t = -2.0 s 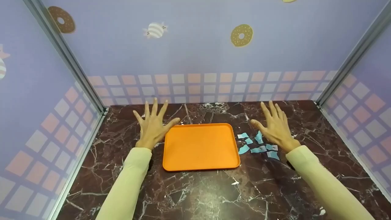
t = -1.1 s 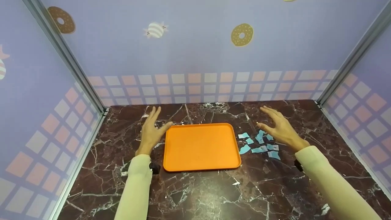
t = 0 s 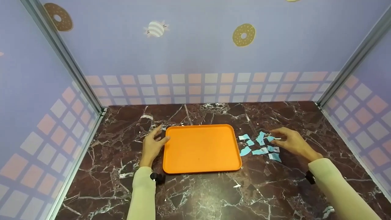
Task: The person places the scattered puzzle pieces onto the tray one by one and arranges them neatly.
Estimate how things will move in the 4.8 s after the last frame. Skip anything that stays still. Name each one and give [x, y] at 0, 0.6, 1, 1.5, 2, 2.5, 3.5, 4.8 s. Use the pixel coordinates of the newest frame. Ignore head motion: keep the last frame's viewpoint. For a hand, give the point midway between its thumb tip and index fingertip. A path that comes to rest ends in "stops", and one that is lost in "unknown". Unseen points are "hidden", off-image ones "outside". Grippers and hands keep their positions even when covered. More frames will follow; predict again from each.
blue and white paper piece with dark mark: [273, 149] [273, 149] [273, 149] [272, 147] [272, 147] [273, 144] [258, 139] [225, 144]
left hand: [164, 128] [164, 133] stops
right hand: [268, 134] [272, 141] [272, 145] [272, 146] [274, 146] [275, 144] [259, 139] [226, 143]

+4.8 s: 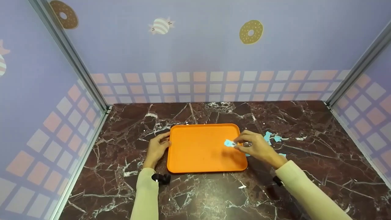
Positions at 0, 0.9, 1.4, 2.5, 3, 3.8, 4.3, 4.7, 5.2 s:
blue and white paper piece with dark mark: [230, 144] [209, 148] [196, 153] [181, 162] stops
right hand: [232, 142] [211, 147] [199, 151] [182, 159] [181, 160] [181, 162] [184, 156] [193, 149] [211, 143]

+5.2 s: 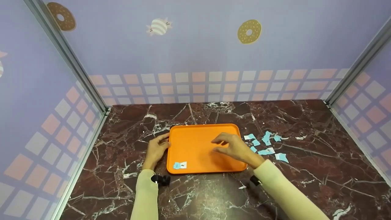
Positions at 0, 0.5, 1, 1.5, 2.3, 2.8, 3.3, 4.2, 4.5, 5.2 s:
wide blue paper piece with white edge: [281, 157] [281, 157] [281, 157] [281, 157] [281, 157] [281, 157] [280, 155] [281, 155] [281, 155] [269, 148]
right hand: [210, 144] [231, 138] [246, 136] [263, 139] [273, 147] [277, 152] [279, 153] [281, 154] [280, 153] [268, 146]

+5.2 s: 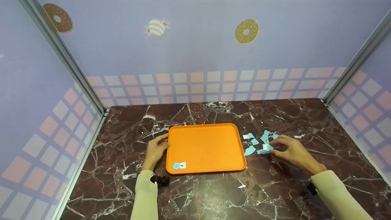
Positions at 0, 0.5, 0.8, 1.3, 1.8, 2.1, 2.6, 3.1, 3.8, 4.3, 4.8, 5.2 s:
wide blue paper piece with white edge: [268, 147] [256, 146] [247, 146] [231, 147] [218, 150] [212, 152] [204, 155] [199, 159] [197, 162] stops
right hand: [267, 145] [254, 144] [245, 144] [230, 145] [218, 148] [212, 150] [204, 153] [199, 156] [196, 159] stops

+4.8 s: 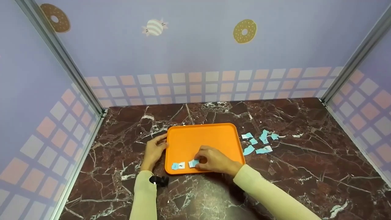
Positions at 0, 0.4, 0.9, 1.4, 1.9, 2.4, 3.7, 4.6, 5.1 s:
right hand: [193, 161] [193, 161] [194, 161] [201, 156] [213, 147] [230, 143] [263, 144] [266, 149] [268, 150]

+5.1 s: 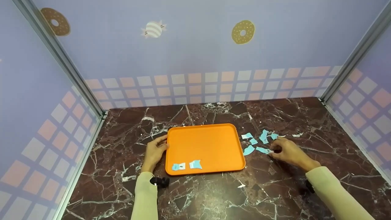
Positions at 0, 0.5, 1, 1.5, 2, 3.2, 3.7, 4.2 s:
long narrow blue paper piece: [264, 150] [263, 148] [255, 146] [247, 144] [238, 146] [216, 154] [213, 158] [212, 161]
right hand: [268, 150] [265, 147] [258, 145] [249, 144] [240, 145] [221, 151] [217, 155] [215, 159]

